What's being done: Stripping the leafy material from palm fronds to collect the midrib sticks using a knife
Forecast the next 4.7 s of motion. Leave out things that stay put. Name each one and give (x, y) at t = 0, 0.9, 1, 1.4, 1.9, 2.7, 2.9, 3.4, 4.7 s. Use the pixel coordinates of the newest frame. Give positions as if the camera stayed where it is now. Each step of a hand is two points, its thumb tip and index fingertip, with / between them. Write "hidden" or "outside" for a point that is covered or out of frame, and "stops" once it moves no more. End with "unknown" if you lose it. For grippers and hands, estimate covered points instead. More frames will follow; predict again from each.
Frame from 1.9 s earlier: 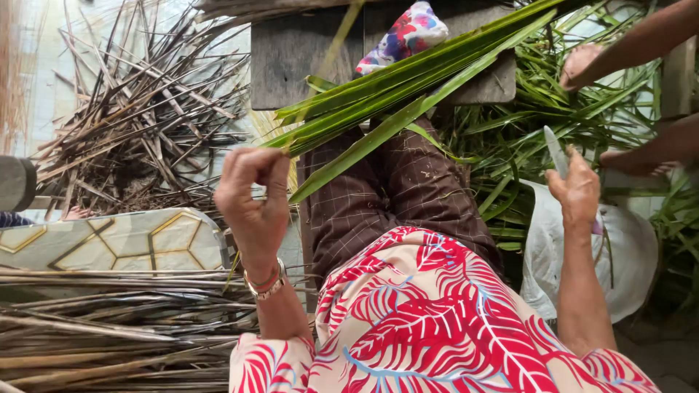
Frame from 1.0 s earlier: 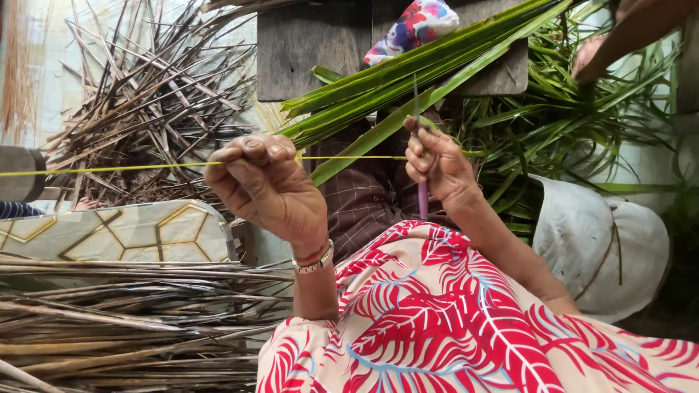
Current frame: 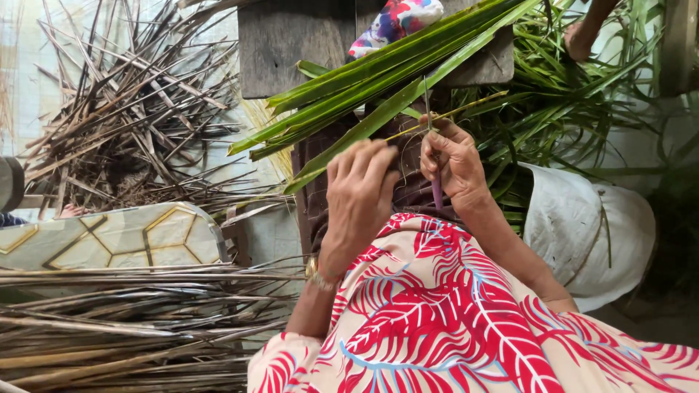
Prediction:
purple-handled knife: (431, 144) (426, 164) (425, 164) (434, 159) (432, 155) (495, 116) (516, 129) (446, 162) (502, 145)
thin yellow-green midrib stick: (355, 153) (384, 197) (376, 193) (377, 197) (372, 197) (395, 196) (389, 190) (403, 187) (385, 206)
left hand: (400, 171)/(397, 148) (406, 168)/(405, 165) (408, 168)/(406, 163) (404, 171)/(402, 171) (398, 170)/(399, 169) (413, 185)/(419, 186) (404, 175)/(409, 176) (415, 171)/(423, 173) (401, 189)/(406, 191)
right hand: (431, 133)/(426, 118) (424, 166)/(420, 152) (423, 164)/(419, 150) (431, 154)/(430, 145) (431, 150)/(421, 140) (520, 85)/(518, 69) (505, 101)/(505, 90) (442, 157)/(439, 140) (495, 116)/(489, 104)

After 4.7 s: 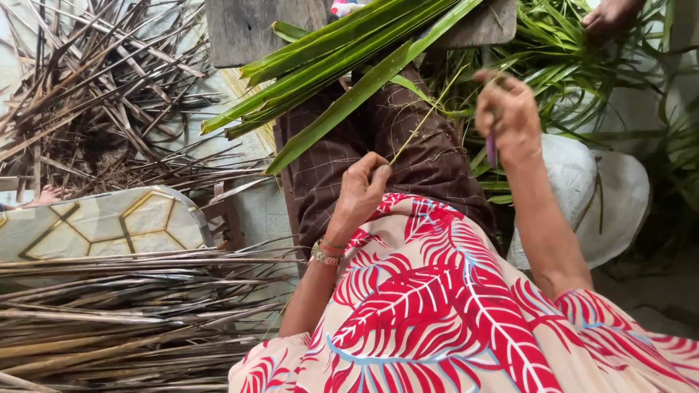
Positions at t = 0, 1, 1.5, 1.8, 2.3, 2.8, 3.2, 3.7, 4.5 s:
purple-handled knife: (491, 118) (474, 102) (486, 121) (438, 145) (451, 129) (500, 103) (453, 136) (464, 132) (534, 118)
thin yellow-green midrib stick: (371, 188) (377, 189) (374, 176) (385, 170) (386, 175) (381, 188) (388, 165) (391, 185) (387, 187)
left hand: (386, 169)/(392, 171) (401, 168)/(399, 170) (386, 158)/(386, 157) (400, 154)/(401, 153) (404, 161)/(405, 164) (397, 176)/(400, 180) (399, 150)/(406, 155) (402, 164)/(410, 174) (395, 169)/(403, 180)
right hand: (484, 87)/(478, 74) (470, 83)/(462, 75) (469, 94)/(459, 99) (431, 135)/(428, 119) (450, 124)/(446, 110) (503, 73)/(493, 66) (441, 128)/(443, 144) (462, 128)/(450, 113) (525, 76)/(518, 68)

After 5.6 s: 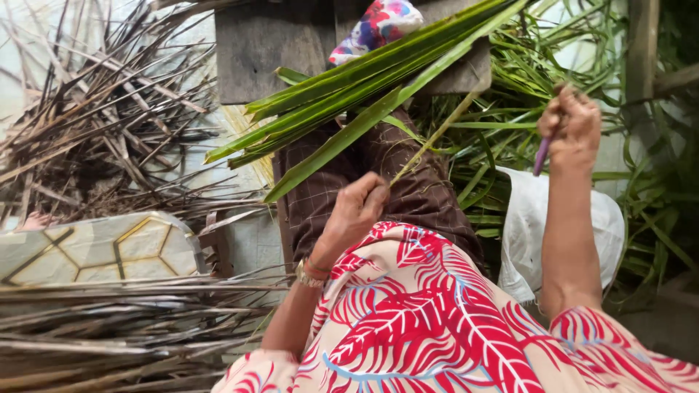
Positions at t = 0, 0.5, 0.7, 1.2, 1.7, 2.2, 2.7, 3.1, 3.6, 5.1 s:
purple-handled knife: (553, 126) (410, 157) (411, 151) (404, 150) (411, 151) (420, 147) (420, 151) (413, 158) (418, 172) (426, 184)
thin yellow-green midrib stick: (374, 200) (260, 237) (200, 257) outside hidden hidden hidden hidden hidden hidden
long green palm leaflet with midrib: (400, 97) (400, 97) (400, 97) (400, 97) (400, 97) (400, 97) (396, 88) (422, 88) (454, 96) (466, 100)
left hand: (387, 190)/(387, 197) (262, 38)/(254, 67) unknown
right hand: (560, 84)/(554, 85) (407, 157)/(407, 152) (408, 149)/(408, 145) (404, 151)/(403, 147) (410, 151)/(410, 146) (416, 145)/(418, 140) (418, 150)/(420, 145) (412, 159)/(413, 153) (415, 176)/(416, 171) (426, 188)/(423, 187)

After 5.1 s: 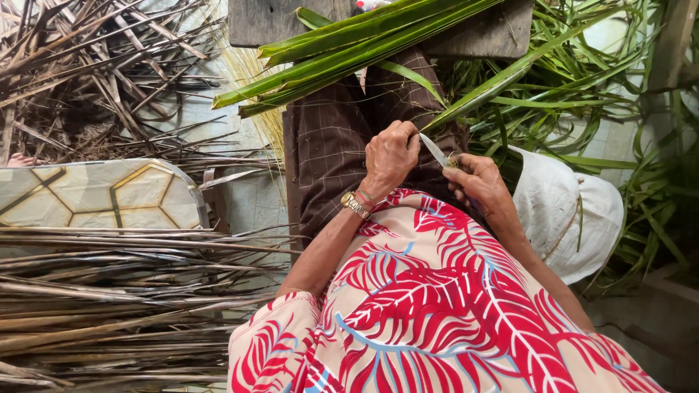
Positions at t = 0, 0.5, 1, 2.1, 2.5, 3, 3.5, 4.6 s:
purple-handled knife: (449, 167) (449, 168) (443, 169) (457, 158) (529, 133) (653, 143) (496, 140) (497, 143)
long green palm leaflet with midrib: (502, 81) (480, 89) (466, 93) (466, 97) (515, 109) (426, 68) (550, 88) (543, 104)
left hand: (415, 137)/(414, 137) (414, 140)/(410, 143) (408, 140)/(407, 142) (421, 149)/(419, 148) (407, 179)/(402, 178) (322, 148)/(323, 144) (453, 142)/(450, 136) (515, 149)/(517, 151)
right hand: (449, 171)/(445, 169) (448, 173)/(447, 169) (442, 171)/(440, 169) (439, 154)/(443, 141) (521, 117)/(524, 115) (653, 142)/(651, 138) (493, 123)/(487, 123) (493, 136)/(493, 145)

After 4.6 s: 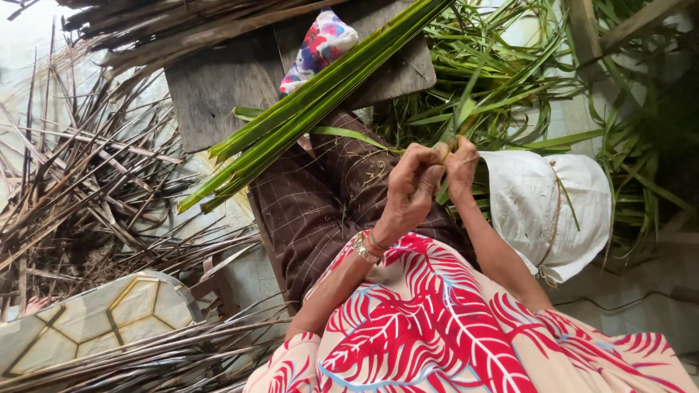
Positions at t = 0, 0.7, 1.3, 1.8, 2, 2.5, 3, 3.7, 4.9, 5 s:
purple-handled knife: (450, 147) (417, 177) (409, 171) (422, 165) (440, 154) (454, 139) (444, 137) (437, 137) (519, 126) (528, 128)
long green palm leaflet with midrib: (462, 109) (431, 112) (429, 100) (431, 95) (436, 115) (447, 117) (434, 118) (431, 112) (282, 182) (269, 161)
left hand: (439, 162)/(441, 164) (401, 160)/(404, 162) (395, 161)/(400, 163) (398, 170)/(402, 172) (399, 181)/(400, 183) (358, 217)/(360, 218) (335, 223)/(336, 226) (333, 224)/(334, 227) (226, 250)/(226, 247) (230, 240)/(231, 235)
right hand: (443, 142)/(447, 149) (416, 179)/(414, 159) (408, 171)/(407, 158) (418, 156)/(418, 142) (435, 135)/(435, 123) (453, 120)/(454, 112) (443, 118)/(442, 109) (435, 116)/(434, 108) (532, 97)/(533, 95) (534, 100)/(536, 98)

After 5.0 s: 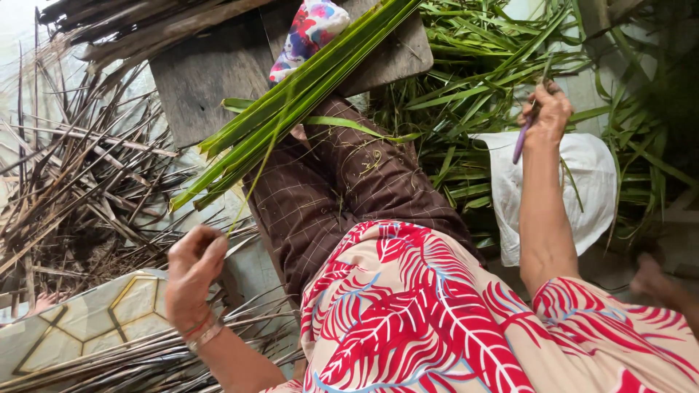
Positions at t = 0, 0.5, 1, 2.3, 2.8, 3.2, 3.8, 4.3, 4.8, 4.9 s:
purple-handled knife: (533, 111) (400, 170) (406, 164) (397, 177) (409, 167) (422, 143) (455, 116) (441, 136) (412, 157) (422, 145)
long green palm leaflet with midrib: (265, 158) (406, 106) (426, 102) (425, 110) (429, 113) (427, 120) (433, 124) (409, 126) (431, 111) (431, 116)
left hand: (230, 239)/(231, 234) (376, 158)/(376, 155) (395, 160)/(396, 159) (370, 188)/(372, 188) (379, 187)/(381, 188) (371, 198)/(372, 202) (341, 222)/(342, 226) (335, 206)/(339, 209) (370, 190)/(373, 190) (365, 196)/(367, 197)
right hand: (539, 82)/(541, 80) (399, 171)/(394, 148) (404, 161)/(401, 146) (394, 177)/(390, 157) (402, 163)/(402, 149) (418, 144)/(423, 132) (457, 100)/(452, 95) (433, 126)/(428, 115) (405, 155)/(403, 144) (413, 144)/(412, 136)

